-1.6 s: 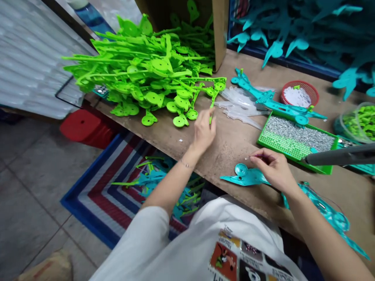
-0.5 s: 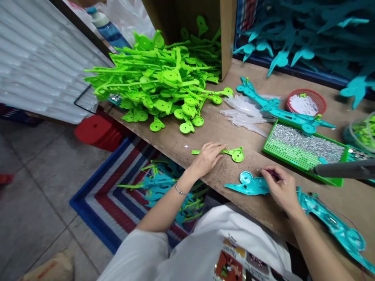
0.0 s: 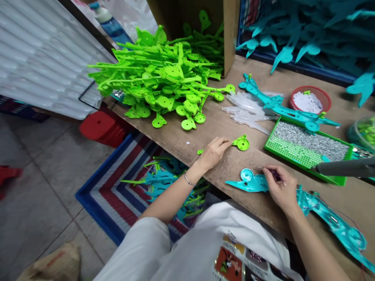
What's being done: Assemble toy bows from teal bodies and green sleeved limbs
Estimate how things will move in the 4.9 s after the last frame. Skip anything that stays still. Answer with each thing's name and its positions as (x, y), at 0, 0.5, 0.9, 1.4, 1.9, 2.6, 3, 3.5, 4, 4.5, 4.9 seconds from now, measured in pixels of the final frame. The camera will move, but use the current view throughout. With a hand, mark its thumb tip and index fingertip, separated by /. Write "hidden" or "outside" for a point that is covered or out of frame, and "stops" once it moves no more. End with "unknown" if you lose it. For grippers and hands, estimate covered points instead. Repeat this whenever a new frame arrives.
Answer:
teal bow body: (301, 199) (302, 199) (303, 199) (300, 199) (296, 196) (296, 196) (299, 198) (301, 200) (311, 206) (318, 210) (315, 209)
green limb cover half: (225, 145) (224, 132) stops
green limb base half: (204, 101) (204, 101) (204, 101) (204, 101) (204, 101) (204, 101) (210, 116) (243, 158) (249, 163) (250, 170) (247, 171)
left hand: (227, 147)/(234, 144) (217, 127)/(222, 125) (193, 123)/(198, 119) (203, 132)/(205, 125) (190, 129)/(190, 120) (206, 120)/(204, 113) (200, 127)/(200, 117) (250, 165)/(242, 151) (251, 171)/(234, 147) (255, 211)/(260, 171) (252, 188)/(248, 170)
right hand: (266, 171)/(264, 169) (265, 170)/(264, 168) (265, 170)/(264, 168) (264, 170)/(264, 169) (264, 171)/(264, 169) (263, 170)/(263, 169) (263, 170)/(262, 169) (265, 170)/(263, 170) (272, 175)/(270, 174) (276, 178)/(273, 177) (254, 177)/(252, 180)

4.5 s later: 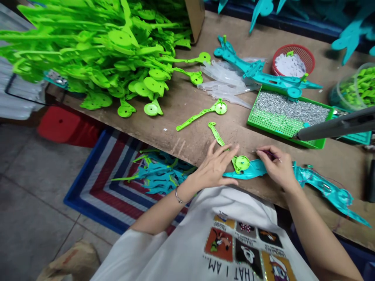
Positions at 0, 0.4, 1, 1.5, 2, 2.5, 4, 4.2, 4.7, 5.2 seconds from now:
teal bow body: (299, 174) (295, 174) (289, 173) stops
green limb base half: (223, 146) (221, 147) (218, 147) (218, 148) (218, 148) (219, 149) (209, 154) stops
left hand: (240, 186)/(241, 147) (236, 165)/(231, 148) (228, 156)/(227, 157) (221, 157)/(220, 148) (227, 155)/(217, 141) (231, 155)/(223, 148) (229, 160)/(222, 146) (226, 156)/(221, 144) (224, 149)/(219, 143) (223, 151)/(219, 144)
right hand: (259, 151)/(257, 151) (236, 154)/(236, 157) (230, 151)/(231, 152) (231, 150)/(232, 153) (230, 152)/(233, 153) (232, 154)/(231, 150) (221, 148)/(212, 145) (222, 147)/(214, 145) (217, 141)/(206, 136) (217, 140)/(209, 143)

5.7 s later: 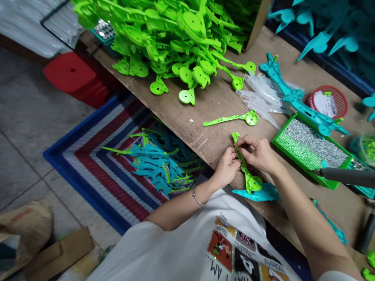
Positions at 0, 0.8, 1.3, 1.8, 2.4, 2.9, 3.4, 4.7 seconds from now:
left hand: (243, 161)/(240, 154) (243, 162)/(242, 153) (242, 162)/(242, 153) (243, 161)/(242, 152) (245, 160)/(242, 153) (251, 167)/(242, 152) stops
right hand: (243, 150)/(237, 148) (243, 150)/(240, 143) (244, 150)/(239, 145) (244, 151)/(241, 147) (255, 154)/(248, 146) (262, 170)/(256, 168) (251, 178)/(246, 172) (256, 185)/(252, 183)

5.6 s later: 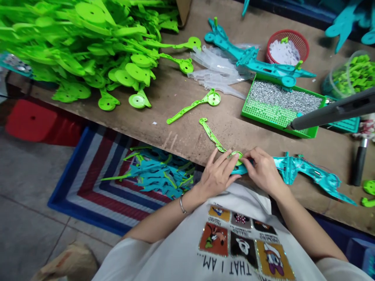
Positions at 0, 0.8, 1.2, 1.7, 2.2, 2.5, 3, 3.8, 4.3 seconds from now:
teal bow body: (287, 168) (292, 166) (294, 166) (294, 164) (295, 166) (296, 166) (294, 164) (290, 165) (287, 164)
translucent white limb sleeve: hidden hidden hidden hidden hidden hidden hidden (227, 92) (206, 141)
left hand: (240, 177)/(242, 156) (243, 173)/(249, 157) (243, 173)/(249, 158) (243, 172)/(250, 158) (243, 172)/(250, 158) (242, 172)/(251, 157) (243, 169)/(251, 153) (229, 87)/(233, 87) (204, 124)/(198, 122)
right hand: (245, 158)/(243, 160) (259, 163)/(248, 163) (260, 162)/(254, 162) (259, 159)/(254, 160) (272, 160)/(266, 160) (272, 160)/(269, 161) (273, 161)/(268, 159) stops

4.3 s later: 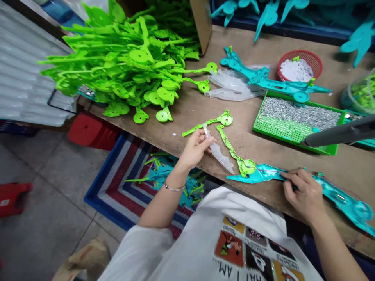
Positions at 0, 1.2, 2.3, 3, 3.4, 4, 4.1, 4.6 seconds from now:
green limb cover half: (208, 123) (208, 123) (217, 124) (228, 141) (226, 140) (226, 140) (226, 140) (232, 153)
green limb base half: (232, 151) (232, 151) (232, 151) (227, 146) (226, 145) (226, 145) (225, 144) (232, 155)
translucent white limb sleeve: (219, 153) (230, 154) (227, 154) (224, 149) (223, 147) (223, 148) (223, 148) (227, 156)
left hand: (217, 138)/(211, 135) (226, 142)/(222, 127) (205, 142)/(210, 134) (212, 122)/(214, 117) (215, 123)/(218, 119) (224, 127)/(219, 119) stops
right hand: (287, 180)/(281, 175) (287, 180)/(281, 176) (286, 170)/(280, 158) (231, 153)/(232, 142) (228, 151)/(229, 142) (228, 151)/(229, 141) (228, 151)/(229, 142) (226, 146)/(227, 137)

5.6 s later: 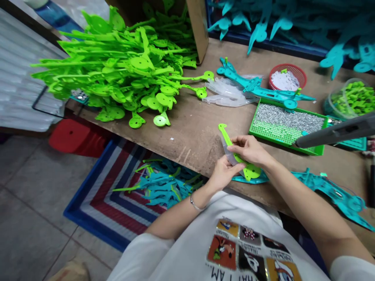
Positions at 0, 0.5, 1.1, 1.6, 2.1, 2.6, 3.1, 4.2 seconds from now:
green limb cover half: (233, 151) (237, 153) (237, 151) (240, 150) stops
green limb base half: (233, 153) (237, 155) (238, 154) (241, 153) stops
translucent white limb sleeve: (229, 154) (231, 153) (231, 152) (235, 152) (234, 152) (233, 152) (233, 151) (237, 153)
left hand: (246, 164)/(240, 158) (249, 164)/(242, 159) (250, 161)/(242, 158) (257, 171)/(249, 160) (256, 171)/(248, 160) (256, 172)/(248, 160) (256, 172)/(248, 161) (240, 165)/(237, 164)
right hand: (226, 149)/(225, 147) (255, 172)/(250, 167) (256, 161)/(250, 165) (257, 165)/(250, 163) (264, 168)/(256, 169) (266, 167)/(260, 169) (255, 193)/(253, 191) (267, 161)/(266, 160)

